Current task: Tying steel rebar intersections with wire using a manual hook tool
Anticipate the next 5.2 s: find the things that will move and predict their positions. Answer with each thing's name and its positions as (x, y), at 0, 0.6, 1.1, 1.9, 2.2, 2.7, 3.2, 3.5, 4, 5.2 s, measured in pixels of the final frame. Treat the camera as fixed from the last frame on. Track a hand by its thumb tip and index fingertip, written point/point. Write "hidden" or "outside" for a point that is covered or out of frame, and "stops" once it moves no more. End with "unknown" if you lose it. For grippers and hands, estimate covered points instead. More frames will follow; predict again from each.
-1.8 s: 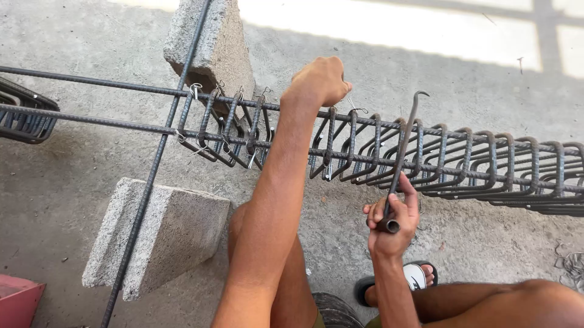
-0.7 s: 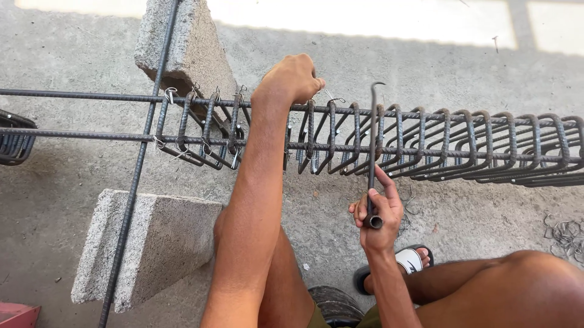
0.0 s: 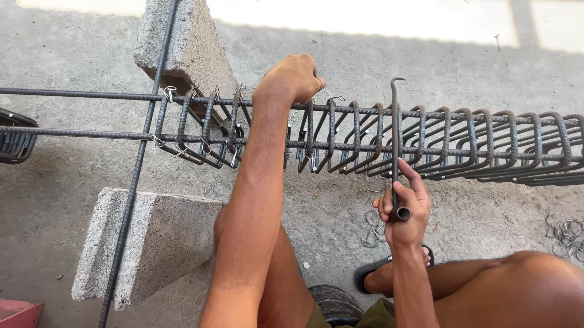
steel rebar tying hook: (395, 146) (467, 132) (368, 152) (362, 150) (400, 127) (461, 118) (459, 117) (454, 116) (452, 122) (457, 110)
thin bent tie wire: hidden hidden hidden hidden hidden hidden hidden hidden (360, 240) (438, 131)
left hand: (322, 83)/(309, 89) (331, 89)/(316, 92) (318, 104)/(303, 106) (321, 101)/(303, 109) (333, 109)/(317, 118) (384, 206)/(378, 202) (364, 253)/(355, 247) (357, 247)/(355, 243) (351, 242)/(350, 244) (443, 138)/(452, 148)
right hand: (398, 185)/(397, 159) (471, 191)/(474, 158) (360, 193)/(365, 168) (355, 193)/(359, 168) (400, 165)/(404, 139) (481, 148)/(475, 122) (461, 159)/(457, 130) (460, 161)/(456, 136) (456, 162)/(454, 138) (436, 152)/(431, 150)

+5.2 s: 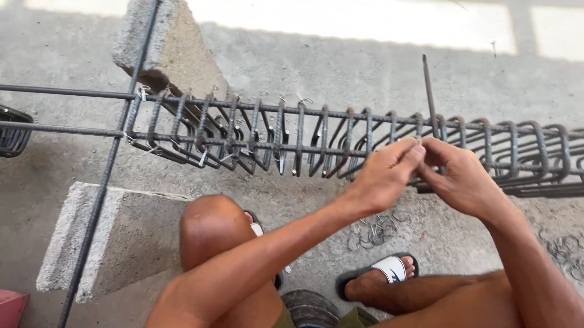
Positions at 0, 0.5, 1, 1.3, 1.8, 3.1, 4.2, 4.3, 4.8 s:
thin bent tie wire: (419, 141) (409, 134) (399, 138) (391, 143) (378, 162) (378, 156) (373, 158) (377, 160) (371, 170)
left hand: (420, 149)/(432, 158) (409, 137)/(411, 163) (395, 141)/(398, 164) (383, 144)/(383, 165) (372, 163)/(358, 186) (375, 144)/(345, 169) (367, 149)/(358, 171) (366, 158)/(356, 178) (361, 163)/(351, 182)
right hand: (418, 162)/(413, 160) (404, 146)/(406, 158) (400, 146)/(396, 156) (388, 152)/(398, 157) (391, 170)/(377, 166) (378, 159)/(384, 180) (381, 167)/(384, 170) (381, 173)/(387, 178) (383, 178)/(383, 183)

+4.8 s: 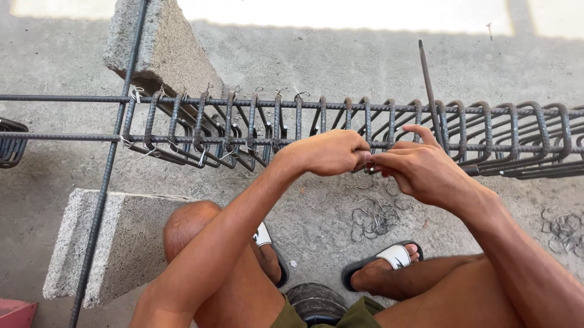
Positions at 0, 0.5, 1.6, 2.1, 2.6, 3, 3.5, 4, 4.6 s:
steel rebar tying hook: (433, 107) (433, 107) (433, 107) (433, 107) (449, 114) (404, 136) (392, 142) (393, 135) (393, 133)
thin bent tie wire: (370, 159) hidden (328, 59) (330, 63) (323, 59) (322, 57) (321, 55) (318, 53) (318, 52)
looped tie wire: (300, 94) (300, 94) (300, 94) (306, 105) (310, 101) (311, 101) (306, 102) (309, 100) (310, 95)
left hand: (360, 154)/(351, 173) (318, 72)/(305, 68) (318, 90)/(318, 79) (324, 102)/(317, 83) (322, 92)/(315, 78) (323, 90)/(314, 74) (322, 90)/(314, 71) (318, 87)/(311, 74) (315, 88)/(309, 72)
right hand: (383, 167)/(383, 172) (391, 107)/(388, 98) (331, 102)/(337, 95) (454, 147)/(477, 121) (486, 141)/(480, 122) (476, 169)/(449, 143) (460, 168)/(429, 146) (465, 153)/(435, 141) (457, 155)/(433, 141)

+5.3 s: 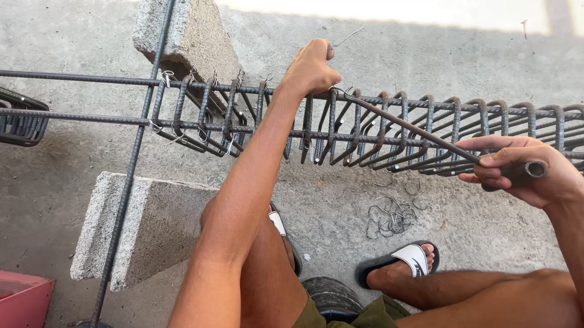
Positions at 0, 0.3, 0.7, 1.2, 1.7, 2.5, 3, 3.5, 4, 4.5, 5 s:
steel rebar tying hook: (424, 134) (426, 128) (428, 129) (424, 132) (415, 136) (442, 107) (433, 109) (440, 99) stops
thin bent tie wire: (341, 42) (355, 55) (351, 51) (355, 56) (352, 59) (377, 64) (393, 117) (403, 133) (401, 148) (400, 149) (396, 161)
left hand: (332, 79)/(333, 63) (337, 79)/(339, 75) (345, 86)/(339, 68) (362, 86)/(339, 76) (361, 91)/(338, 78) (365, 67)/(356, 86) (384, 113)/(362, 135) (393, 136)/(378, 155) (396, 140)/(385, 157) (392, 145)/(378, 169) (380, 159)/(364, 173)
right hand: (487, 159)/(461, 146) (488, 150)/(462, 137) (490, 151)/(463, 140) (480, 156)/(454, 141) (469, 163)/(447, 149) (460, 144)/(458, 120) (443, 152)/(442, 125) (414, 147)/(409, 123) (412, 154)/(400, 167) (420, 162)/(407, 157) (419, 171)/(407, 167)

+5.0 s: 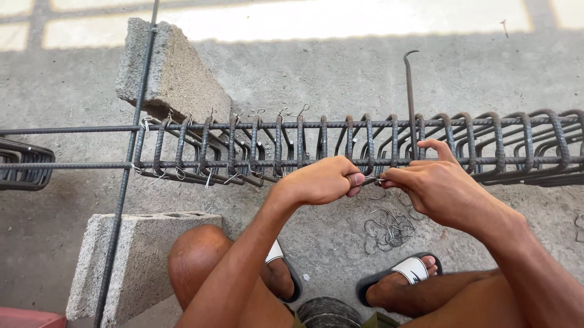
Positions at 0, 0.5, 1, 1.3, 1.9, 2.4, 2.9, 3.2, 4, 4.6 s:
thin bent tie wire: (374, 180) (371, 170) (371, 163) (374, 165) (379, 185) (390, 165) (391, 162) (379, 156) (377, 171) (377, 169)
left hand: (357, 180)/(342, 196) (356, 169)/(347, 192) (367, 152)/(346, 179) (368, 155)/(347, 182) (375, 183)/(350, 205) (381, 163)/(358, 190) (381, 157)/(359, 187) (364, 146)/(381, 180) (367, 171)/(361, 194) (371, 164)/(364, 178)
right hand: (399, 188)/(387, 185) (396, 177)/(383, 172) (381, 157)/(391, 149) (379, 155)/(389, 152) (383, 178)/(391, 172) (391, 159)/(397, 146) (390, 149)/(409, 143) (392, 148)/(399, 146) (386, 175)/(391, 174) (386, 167)/(391, 178)

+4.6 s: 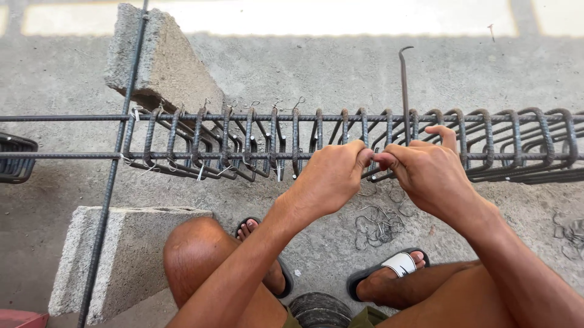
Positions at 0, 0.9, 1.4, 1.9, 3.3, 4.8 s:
thin bent tie wire: (373, 159) (397, 188) (372, 177) (327, 192) (304, 163) hidden
left hand: (368, 153)/(360, 168) (381, 188)/(367, 203) (357, 163)/(342, 194) (281, 135)/(272, 147) (279, 134)/(284, 131) (292, 153)/(287, 147)
right hand: (382, 157)/(387, 169) (412, 197)/(409, 197) (403, 192)/(393, 193) (344, 208)/(335, 220) (310, 171)/(308, 190) (310, 165)/(310, 190)

